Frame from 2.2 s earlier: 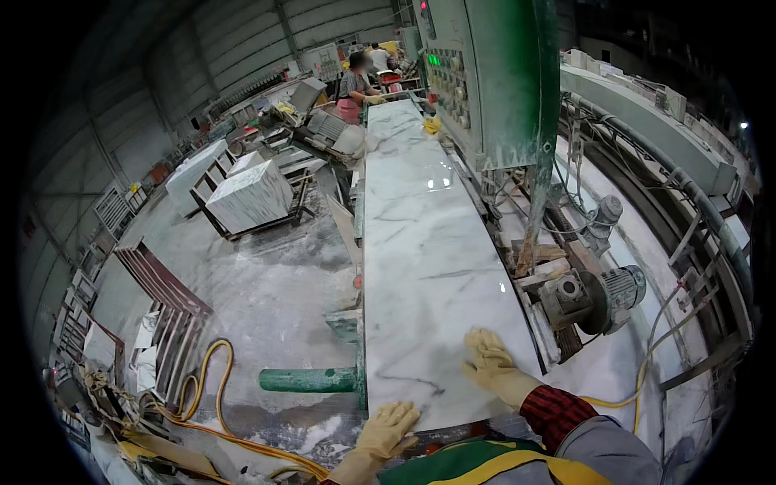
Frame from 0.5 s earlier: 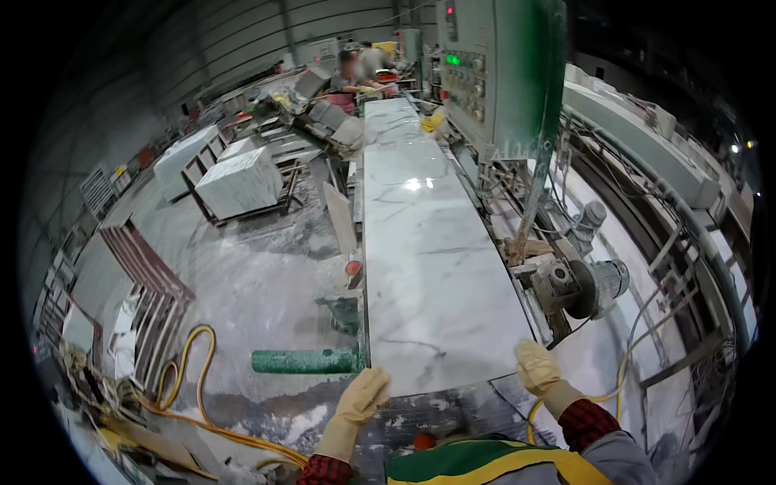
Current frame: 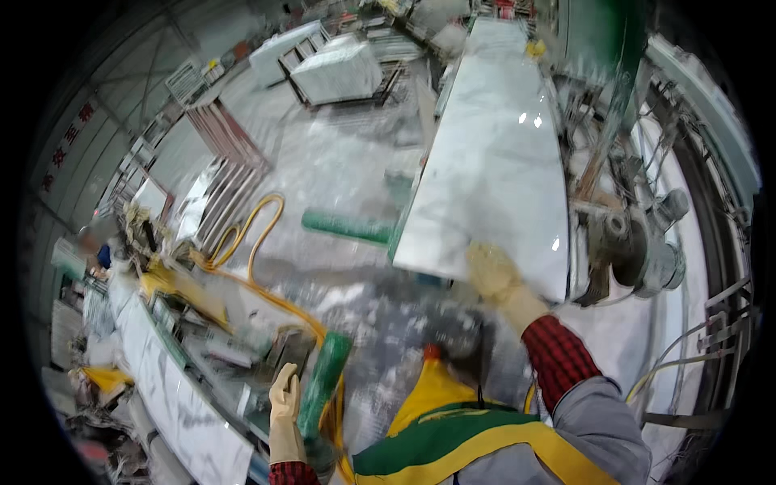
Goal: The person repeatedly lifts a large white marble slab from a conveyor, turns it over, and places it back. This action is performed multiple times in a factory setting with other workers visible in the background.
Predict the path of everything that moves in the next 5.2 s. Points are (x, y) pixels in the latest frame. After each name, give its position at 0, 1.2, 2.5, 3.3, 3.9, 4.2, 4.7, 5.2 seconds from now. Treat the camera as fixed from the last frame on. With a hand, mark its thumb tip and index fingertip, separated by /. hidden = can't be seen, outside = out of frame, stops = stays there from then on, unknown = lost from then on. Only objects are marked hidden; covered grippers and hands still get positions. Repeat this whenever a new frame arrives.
white marble slab with thin veins: (487, 206) (444, 222) stops
white marble slab with bold grey veins: (204, 436) (204, 436) (221, 459) (221, 464) stops
left hand: (295, 379)/(293, 367) outside outside outside outside/(234, 484) stops
right hand: (475, 266)/(470, 248) (422, 410)/(420, 398) (204, 400)/(196, 384) (255, 442)/(244, 421) (283, 463)/(270, 446) (278, 462)/(271, 453) (256, 449)/(243, 433) (248, 447)/(237, 436)

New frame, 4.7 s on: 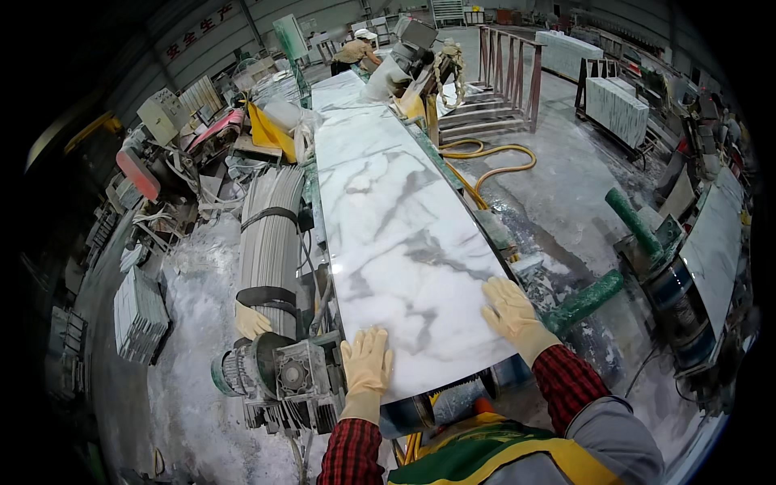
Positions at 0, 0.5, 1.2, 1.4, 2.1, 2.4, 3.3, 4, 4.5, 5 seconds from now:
white marble slab with bold grey veins: (422, 303) (423, 303) (423, 308) (424, 310) (426, 315) (427, 317) (430, 323) (430, 334) (439, 340) (443, 340)
left hand: (389, 353)/(381, 331) (389, 355)/(381, 334) (389, 358)/(381, 338) (389, 358)/(382, 338) (390, 362)/(383, 342) (390, 364)/(383, 345) (392, 369)/(386, 349) (396, 371)/(390, 353) (400, 380)/(393, 361) (405, 419)/(402, 400)
right hand: (488, 310)/(488, 286) (488, 301)/(488, 283) (489, 306)/(490, 287) (489, 307)/(490, 288) (493, 311)/(493, 294) (492, 314)/(493, 295) (500, 322)/(501, 304) (521, 354)/(524, 338) (535, 378)/(541, 360) (489, 402)/(484, 401)

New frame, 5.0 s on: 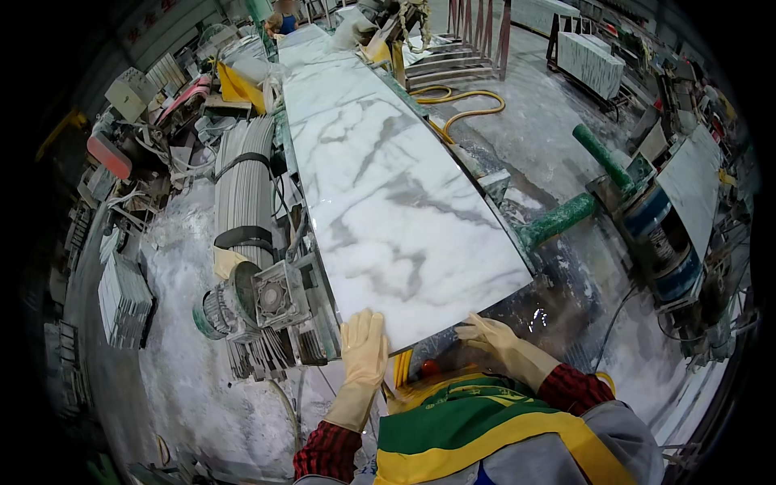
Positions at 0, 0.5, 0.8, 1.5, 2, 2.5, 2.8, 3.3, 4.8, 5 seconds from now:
white marble slab with bold grey veins: (415, 252) (416, 262) (421, 272) (427, 275) (436, 283) (438, 279) (472, 260) (613, 228) (655, 247) (656, 243)
left hand: (385, 338)/(379, 317) (375, 329)/(368, 306) (386, 359)/(380, 336) (350, 259)/(343, 236) (379, 215)/(374, 212) (374, 206)/(360, 206) (384, 185)/(359, 188) (525, 179)/(514, 197) (626, 199)/(614, 208) (625, 197)/(614, 205)
right hand: (468, 318)/(463, 321) (451, 310)/(442, 314) (461, 338)/(451, 342) (479, 359)/(468, 363) (471, 359)/(459, 360) (456, 356)/(448, 354) (488, 347)/(478, 348) (648, 294)/(648, 284) (671, 303)/(668, 302) (666, 306)/(663, 305)

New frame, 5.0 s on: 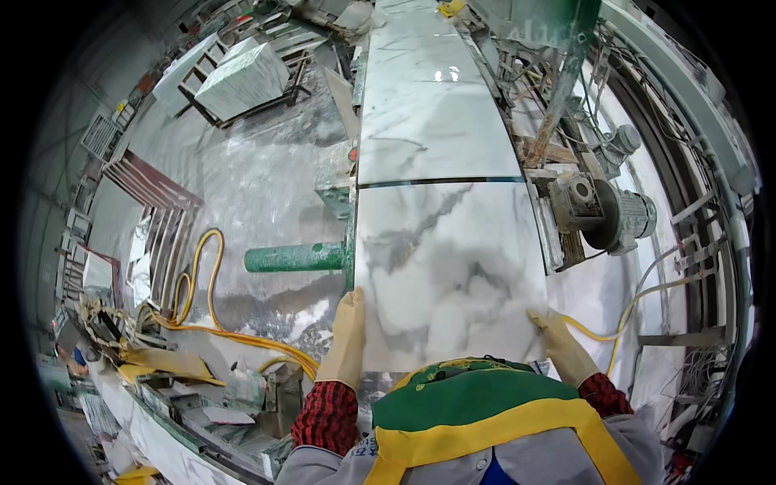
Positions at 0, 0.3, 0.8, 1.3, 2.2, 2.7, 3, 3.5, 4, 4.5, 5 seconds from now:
white marble slab with bold grey veins: (449, 269) (450, 264) (450, 256) (452, 252) (453, 243) (453, 247) (446, 244) (442, 229) (435, 233) (435, 221) (438, 212)
left hand: (358, 289)/(361, 298) (359, 279)/(361, 289) (358, 271)/(363, 279) (363, 273)/(356, 279) (418, 238)/(408, 209) (419, 207)/(408, 179) (421, 194)/(410, 168) (402, 300)/(393, 265) (353, 346)/(367, 326) (388, 320)/(383, 281) (395, 295)/(404, 269)
right hand: (528, 318)/(526, 304) (529, 306)/(526, 301) (528, 301)/(525, 294) (532, 296)/(528, 293) (497, 257)/(508, 225) (467, 196)/(478, 164) (464, 189)/(476, 157) (463, 180)/(472, 151) (457, 183)/(465, 156) (465, 249)/(466, 214) (458, 276)/(454, 239)

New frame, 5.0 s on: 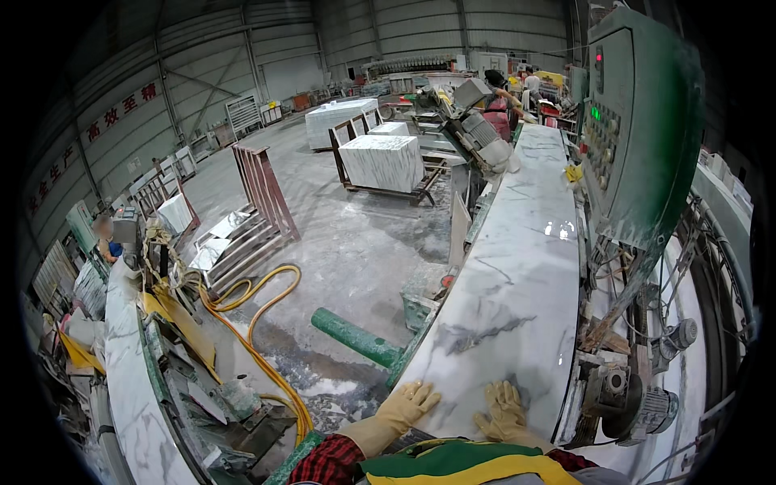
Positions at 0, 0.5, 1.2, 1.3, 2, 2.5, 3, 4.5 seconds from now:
white marble slab with bold grey veins: (487, 360) (483, 358) (481, 355) (486, 355) (475, 353) (469, 350) (470, 349) (485, 347)
left hand: (418, 408)/(437, 393) (420, 405)/(441, 387) (249, 438)/(234, 427) (230, 446)/(215, 436) outside outside outside outside
right hand: (476, 418)/(489, 387) (453, 440)/(468, 401) (467, 424)/(462, 402) (466, 423)/(461, 402) (478, 418)/(471, 397) (482, 415)/(474, 393) (481, 417)/(473, 390) (474, 421)/(479, 391)

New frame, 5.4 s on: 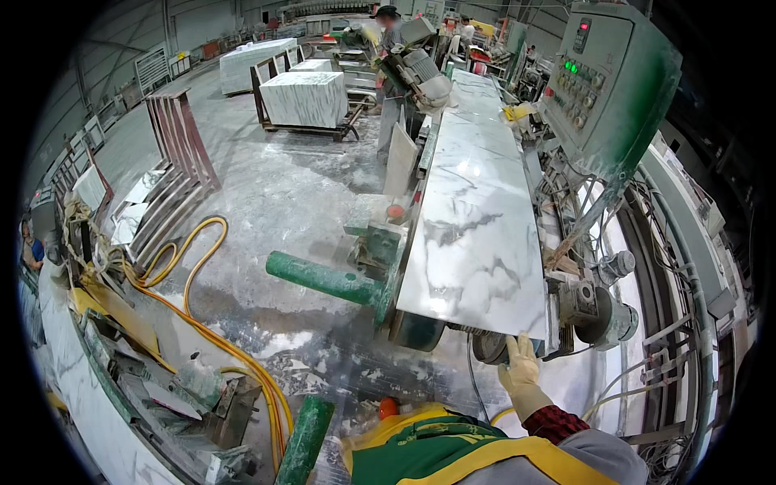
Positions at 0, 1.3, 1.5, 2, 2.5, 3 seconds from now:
white marble slab with bold grey veins: (473, 257) (474, 297) stops
right hand: (501, 367)/(510, 338) (461, 465)/(459, 455) (438, 469)/(436, 460) outside outside (176, 468)/(159, 453)

